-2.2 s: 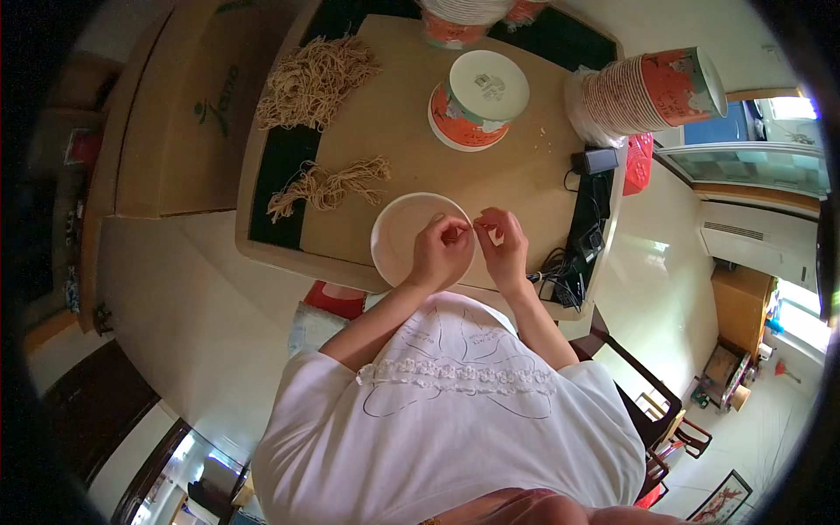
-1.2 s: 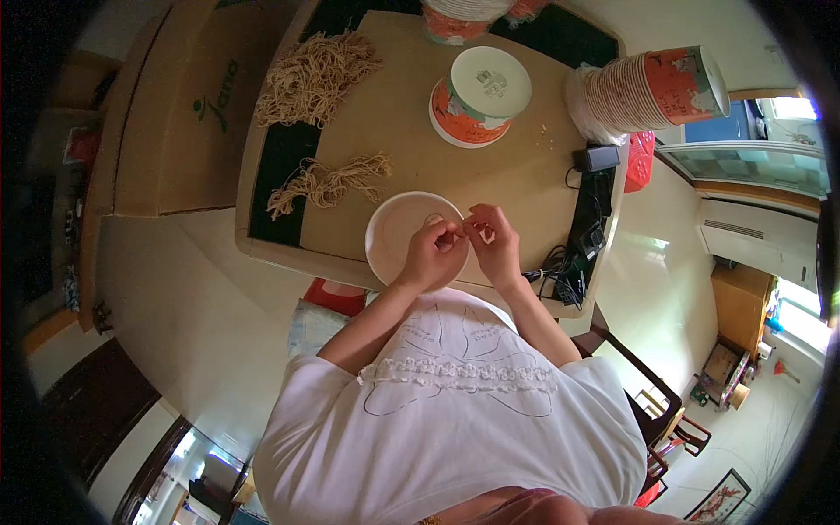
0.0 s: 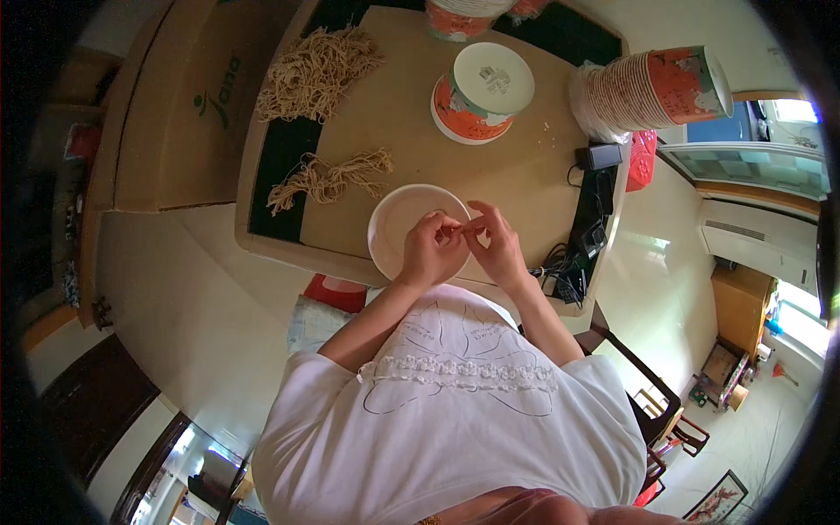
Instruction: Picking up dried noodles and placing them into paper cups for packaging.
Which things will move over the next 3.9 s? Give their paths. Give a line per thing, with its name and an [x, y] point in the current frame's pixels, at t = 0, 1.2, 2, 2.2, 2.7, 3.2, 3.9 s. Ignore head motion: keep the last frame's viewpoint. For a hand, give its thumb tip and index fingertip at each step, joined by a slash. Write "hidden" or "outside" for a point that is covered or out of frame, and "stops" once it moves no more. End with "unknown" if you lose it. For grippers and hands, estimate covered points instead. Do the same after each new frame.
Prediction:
right hand: [470, 232]/[473, 206] [474, 238]/[476, 232] [469, 225]/[468, 221] [473, 224]/[470, 217] [481, 233]/[480, 226] [470, 229]/[464, 223] [468, 236]/[462, 224]

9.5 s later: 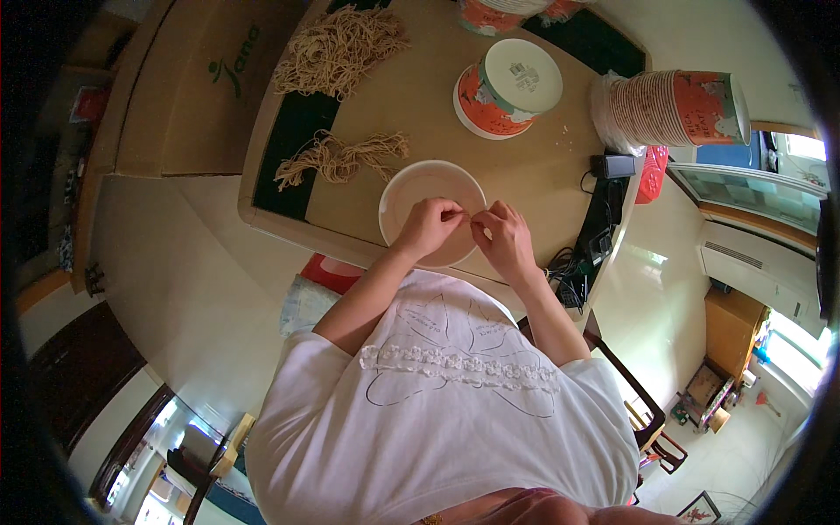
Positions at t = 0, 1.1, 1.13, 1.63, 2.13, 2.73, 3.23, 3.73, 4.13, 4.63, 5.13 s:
orange and white paper cup: [433, 214] [429, 215] [429, 215] [428, 216] [430, 219] [480, 182] [491, 186] [493, 180] [485, 179] [493, 188] [493, 188]
single strand of tan twine: [463, 215] [462, 217] [463, 215] [461, 212] [463, 214] [496, 206] [491, 223] [486, 216] [494, 216] [496, 207] [467, 230]
left hand: [461, 216]/[460, 214] [457, 214]/[457, 210] [459, 213]/[458, 210] [465, 212]/[458, 208] [454, 209]/[450, 209] [463, 227]/[457, 224] [439, 300]/[437, 301] [464, 265]/[463, 268] [477, 299]/[473, 302] [461, 268]/[464, 262] [445, 277]/[446, 278]
right hand: [478, 228]/[477, 226] [474, 232]/[480, 210] [473, 233]/[479, 211] [472, 232]/[477, 215] [475, 234]/[482, 217] [538, 190]/[546, 174] [537, 161]/[535, 144] [534, 165]/[534, 150] [513, 146]/[514, 140] [514, 198]/[515, 184] [463, 266]/[449, 277]

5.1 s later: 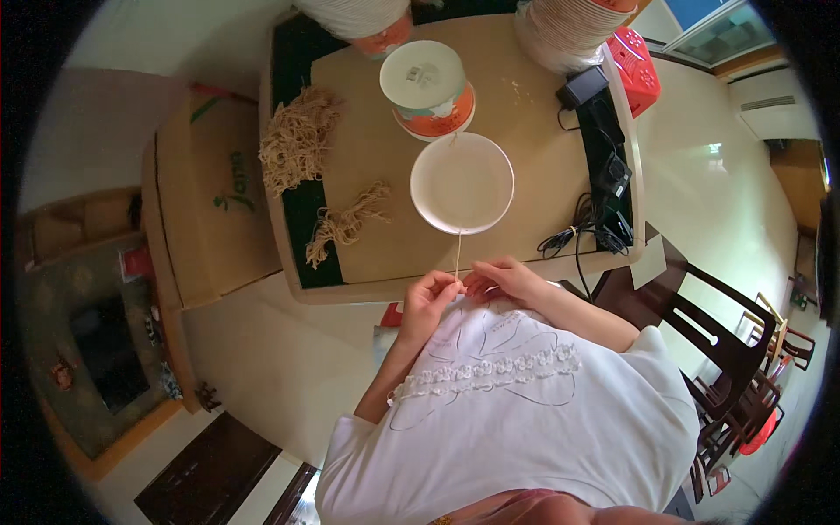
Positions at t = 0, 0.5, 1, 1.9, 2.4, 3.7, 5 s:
orange and white paper cup: [462, 184] [462, 184] [462, 184] [442, 208] [467, 210] [466, 211] [458, 217]
single strand of tan twine: [459, 234] [464, 231] [454, 238] [465, 226] [464, 234] [465, 236] [481, 196]
left hand: [456, 285]/[459, 285] [467, 288]/[468, 286] [458, 287]/[460, 282] [472, 222]/[464, 217] [466, 237]/[462, 210] [458, 224]/[467, 207] [470, 213]/[474, 213]
right hand: [474, 267]/[467, 281] [470, 259]/[471, 271] [487, 242]/[479, 244] [500, 214]/[491, 210] [487, 207]/[479, 207] [489, 219]/[493, 214] [498, 202]/[499, 199]

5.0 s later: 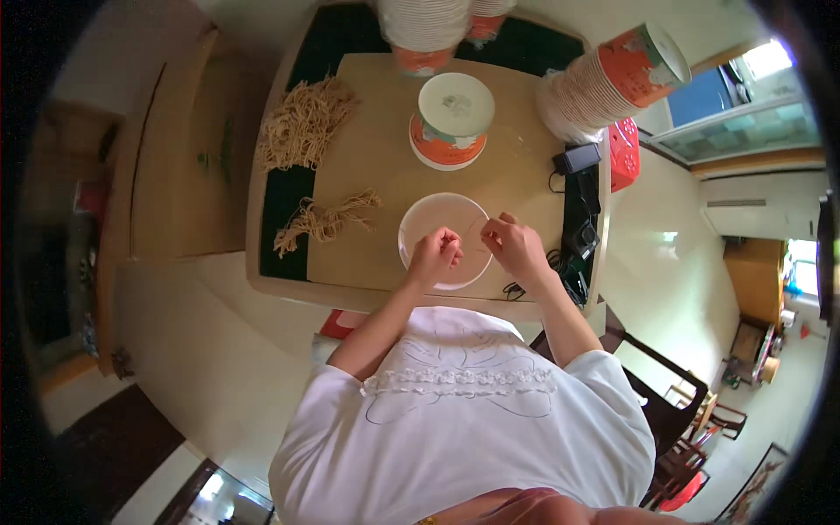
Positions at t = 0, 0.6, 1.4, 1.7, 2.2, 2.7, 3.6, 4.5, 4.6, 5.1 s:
single strand of tan twine: [470, 228] [488, 230] [463, 241] [456, 248] [438, 242] stops
left hand: [454, 242]/[456, 242] [483, 245]/[480, 238] [478, 262]/[475, 256] [478, 270]/[476, 272] [481, 262]/[482, 256] [486, 248]/[479, 249] [477, 236]/[479, 240] [473, 236]/[478, 242] [472, 237]/[477, 243] [469, 235]/[471, 237]
right hand: [488, 237]/[488, 234] [509, 236]/[509, 232] [478, 233]/[480, 229] [474, 248]/[474, 244] [481, 231]/[482, 231] [489, 239]/[488, 234] stops

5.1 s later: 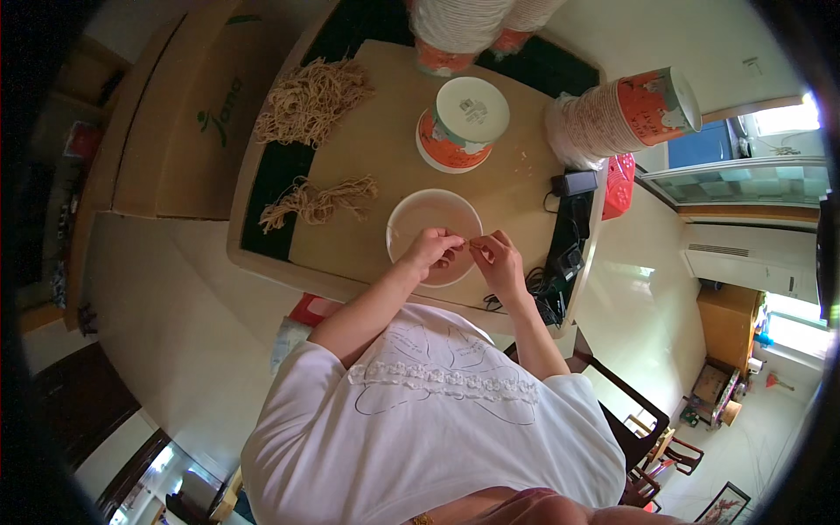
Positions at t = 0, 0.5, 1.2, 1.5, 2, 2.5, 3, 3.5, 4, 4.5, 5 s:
orange and white paper cup: [434, 238] [435, 237] [436, 237] [435, 236] [433, 237] [433, 237] [433, 237] [433, 237] [432, 238] [428, 238] [416, 249]
single strand of tan twine: [428, 236] [427, 235] [429, 235] [428, 236] [432, 237] [436, 238] [435, 238] [447, 241] [452, 239] [449, 238] [443, 233]
left hand: [460, 240]/[461, 243] [461, 242]/[464, 246] [465, 247]/[469, 247] [467, 245]/[468, 248] [460, 242]/[462, 240] [453, 247]/[455, 238] [456, 239]/[454, 237] [455, 238]/[454, 230] [446, 235]/[444, 232] [443, 236]/[439, 235] [428, 236]/[430, 231]

